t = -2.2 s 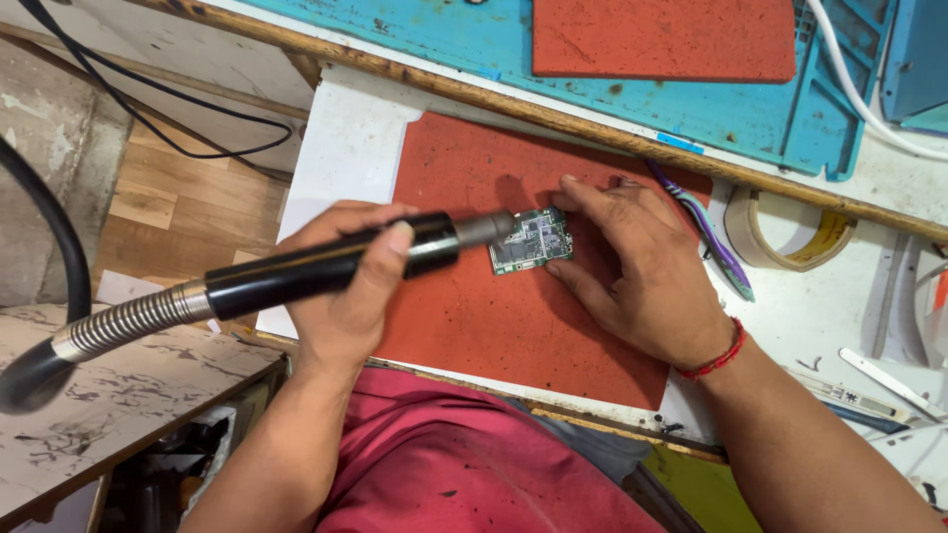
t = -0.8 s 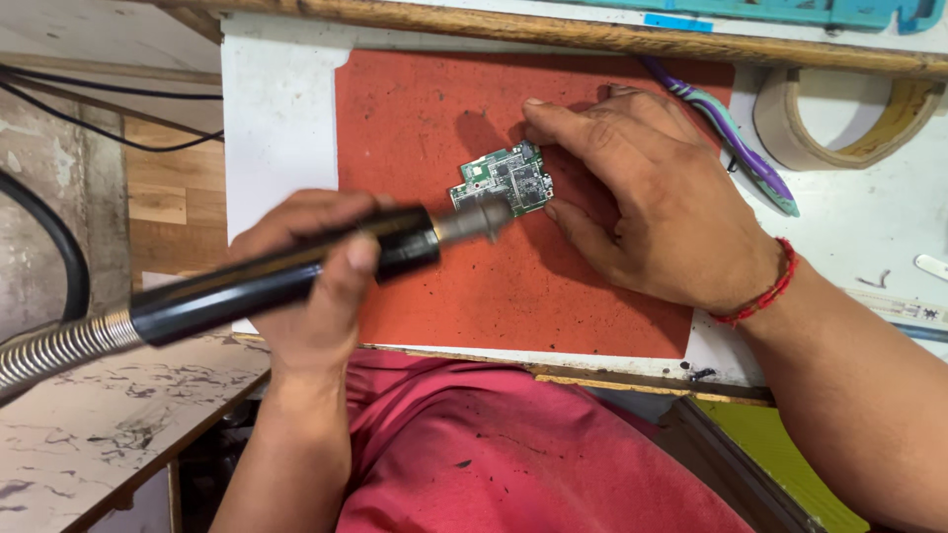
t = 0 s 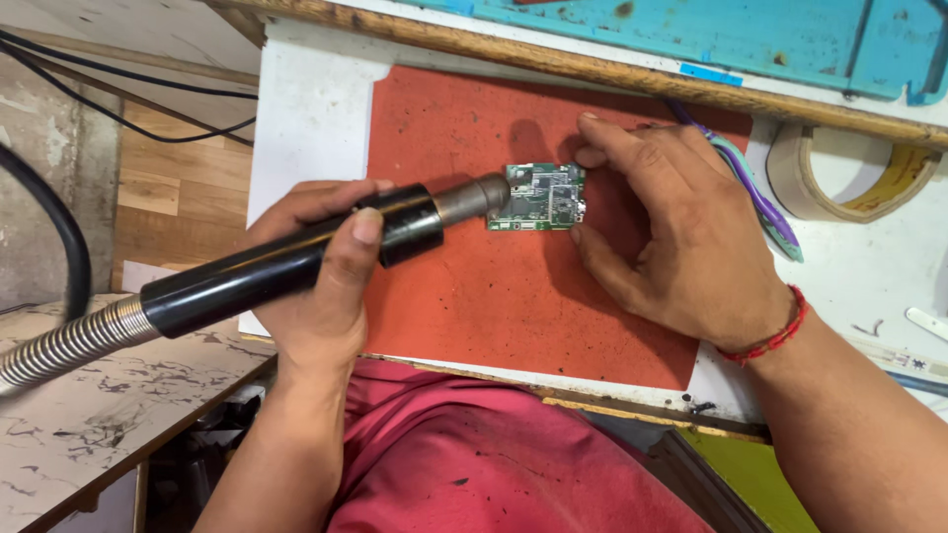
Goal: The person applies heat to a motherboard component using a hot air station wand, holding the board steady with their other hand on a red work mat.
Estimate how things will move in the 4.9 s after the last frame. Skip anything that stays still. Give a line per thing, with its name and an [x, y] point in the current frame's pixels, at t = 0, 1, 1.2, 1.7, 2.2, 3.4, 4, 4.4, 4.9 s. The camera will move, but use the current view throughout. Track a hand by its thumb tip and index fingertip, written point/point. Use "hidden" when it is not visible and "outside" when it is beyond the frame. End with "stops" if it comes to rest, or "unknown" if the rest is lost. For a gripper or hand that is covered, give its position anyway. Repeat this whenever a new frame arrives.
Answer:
black hot air wand: [284, 264] [300, 253] [308, 256] [305, 270] [313, 267] [332, 280] [306, 255] [316, 262] [309, 257]
small green circuit board: [538, 198] [546, 194] [551, 200] [565, 188] [562, 194] [549, 184] [540, 195] [541, 194] [549, 196]
left hand: [385, 231]/[383, 212] [403, 222]/[399, 204] [404, 226]/[399, 206] [396, 236]/[391, 204] [410, 237]/[404, 208] [424, 249]/[417, 210] [412, 222]/[401, 199] [415, 237]/[406, 205] [406, 226]/[402, 202]
right hand: [584, 228]/[584, 120] [602, 222]/[595, 117] [585, 237]/[578, 139] [575, 240]/[588, 131] [576, 254]/[570, 137] [585, 238]/[591, 116] [580, 248]/[576, 133] stops

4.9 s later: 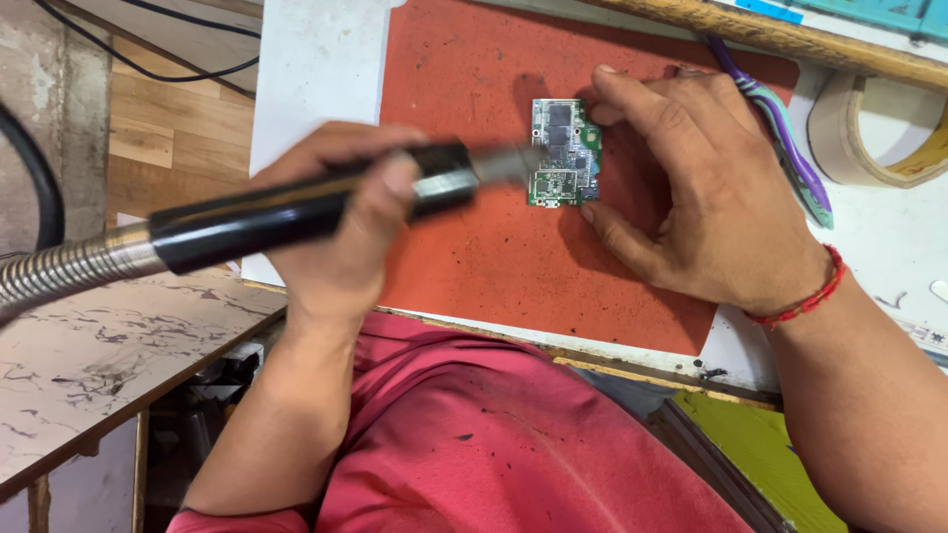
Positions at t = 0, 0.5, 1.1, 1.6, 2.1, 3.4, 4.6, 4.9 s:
black hot air wand: [305, 210] [296, 203] [311, 225] [320, 228] [306, 243] [315, 178] stops
small green circuit board: [563, 152] [569, 158] [574, 176] [572, 175] [565, 171] [569, 132] [551, 148] [550, 148]
left hand: [410, 178]/[406, 155] [402, 169]/[400, 154] [404, 179]/[401, 165] [417, 184]/[413, 168] [406, 216]/[414, 184] [394, 142]/[407, 125] [390, 129]/[397, 122] [390, 134]/[400, 124]
right hand: [597, 208]/[601, 74] [582, 235]/[582, 84] [591, 233]/[585, 87] [597, 228]/[582, 89] [593, 223]/[577, 92] [591, 189]/[597, 48] [598, 195]/[583, 55] [597, 195]/[581, 59]

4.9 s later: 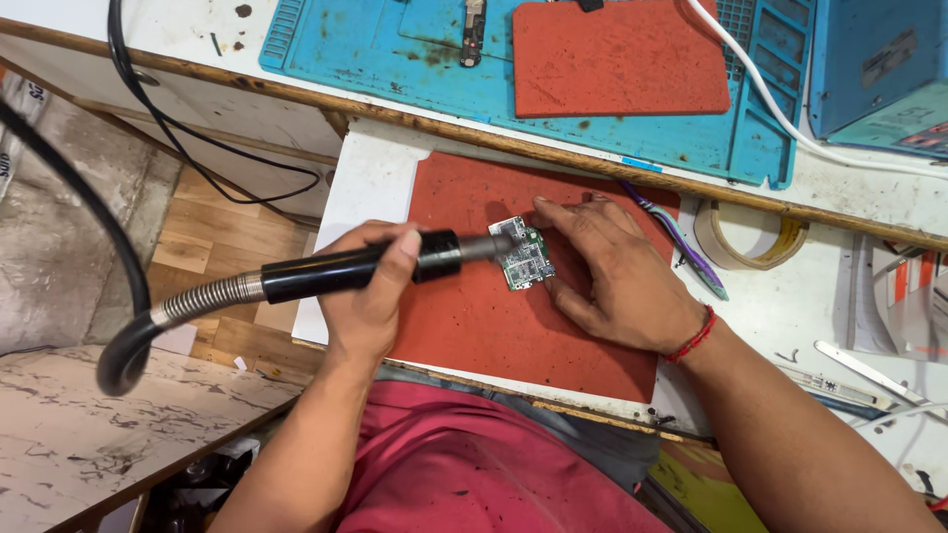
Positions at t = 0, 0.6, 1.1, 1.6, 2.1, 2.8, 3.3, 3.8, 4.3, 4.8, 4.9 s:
left hand: [410, 240]/[415, 235] [437, 262]/[435, 249] [424, 252]/[425, 243] [421, 258]/[424, 248] [407, 251]/[415, 242] [407, 249]/[411, 244] [408, 247]/[408, 241] [407, 249]/[407, 241] [417, 261]/[417, 248] [419, 256]/[419, 243] [409, 245]/[412, 237]
right hand: [556, 286]/[538, 198] [554, 283]/[540, 193] [551, 285]/[539, 191] [550, 284]/[547, 184] [552, 284]/[547, 185] [539, 294]/[526, 205] [558, 267]/[552, 179] [562, 263]/[555, 177] [562, 256]/[556, 174] [547, 269]/[544, 191] [546, 267]/[542, 195]

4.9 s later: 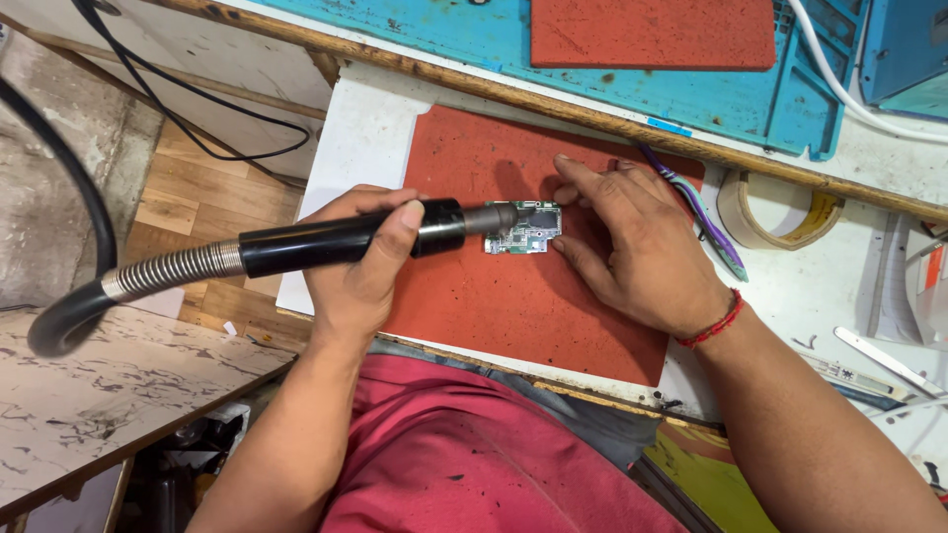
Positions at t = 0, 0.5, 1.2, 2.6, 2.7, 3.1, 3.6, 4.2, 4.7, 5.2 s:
small green circuit board: [523, 227] [522, 226] [541, 209] [534, 224] [533, 229] [530, 222] [528, 223] [523, 229] [540, 210] [542, 212]
left hand: [411, 211]/[413, 202] [404, 210]/[408, 199] [402, 209]/[397, 197] [428, 229]/[426, 215] [407, 211]/[407, 198] [419, 212]/[415, 203] [418, 218]/[420, 206] [413, 208]/[413, 194] [401, 205]/[402, 196] [395, 199]/[395, 193]
right hand: [561, 242]/[562, 160] [562, 242]/[564, 157] [580, 233]/[583, 137] [569, 253]/[556, 166] [566, 257]/[550, 171] [562, 250]/[557, 162] [572, 235]/[568, 151] [568, 233]/[562, 158] [564, 250]/[563, 159] [567, 245]/[565, 155]

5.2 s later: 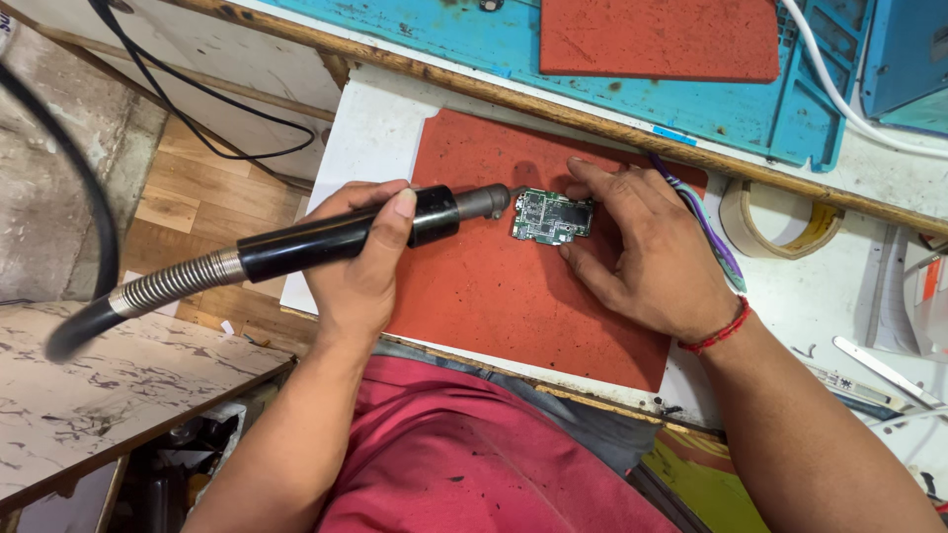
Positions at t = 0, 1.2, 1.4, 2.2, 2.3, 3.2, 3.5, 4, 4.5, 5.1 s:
black hot air wand: [341, 237] [345, 239] [362, 253] [350, 248] [339, 237] [365, 254] [348, 244] [347, 248] [338, 244] [353, 250]
small green circuit board: [551, 216] [547, 218] [542, 217] [535, 214] [539, 219] [531, 230] [535, 228] [539, 223] [534, 241] [536, 239]
left hand: [406, 201]/[405, 194] [410, 207]/[410, 195] [435, 238]/[436, 221] [424, 231]/[418, 216] [402, 210]/[399, 197] [431, 232]/[426, 215] [411, 215]/[412, 209] [420, 223]/[419, 214] [408, 212]/[412, 217] [426, 232]/[426, 224]
right hand: [574, 250]/[575, 161] [571, 249]/[574, 160] [568, 248]/[573, 170] [568, 253]/[567, 185] [568, 256]/[570, 191] [568, 256]/[555, 208] [572, 248]/[573, 206] [573, 259]/[586, 224] [548, 287]/[539, 184] [563, 289]/[548, 185]

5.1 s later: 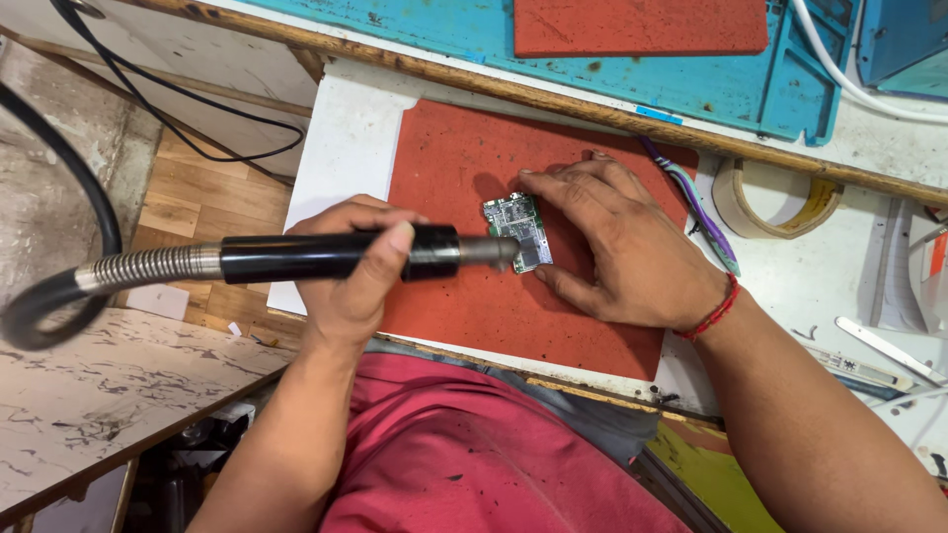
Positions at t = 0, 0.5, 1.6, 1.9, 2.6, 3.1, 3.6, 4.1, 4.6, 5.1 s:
black hot air wand: [330, 255] [304, 254] [313, 259] [301, 252] [330, 254] [333, 250] [325, 241] [328, 239] [335, 252] [330, 246]
small green circuit board: [518, 231] [537, 218] [535, 230] [535, 226] [531, 226] [517, 223] [511, 224] [514, 223] [517, 215] [540, 225]
left hand: [403, 231]/[404, 223] [360, 220]/[369, 209] [380, 230]/[388, 224] [357, 210]/[365, 205] [404, 225]/[404, 211] [406, 216]/[406, 203] [397, 204]/[396, 194] [401, 209]/[401, 198] [414, 227]/[410, 213] [406, 216]/[401, 208]
right hand: [550, 280]/[526, 174] [538, 272]/[535, 167] [552, 265]/[535, 190] [552, 255]/[542, 185] [550, 256]/[530, 181] [548, 252]/[542, 162] [551, 248]/[538, 165] [554, 246]/[538, 167] [567, 236]/[552, 159] [548, 273]/[537, 176]

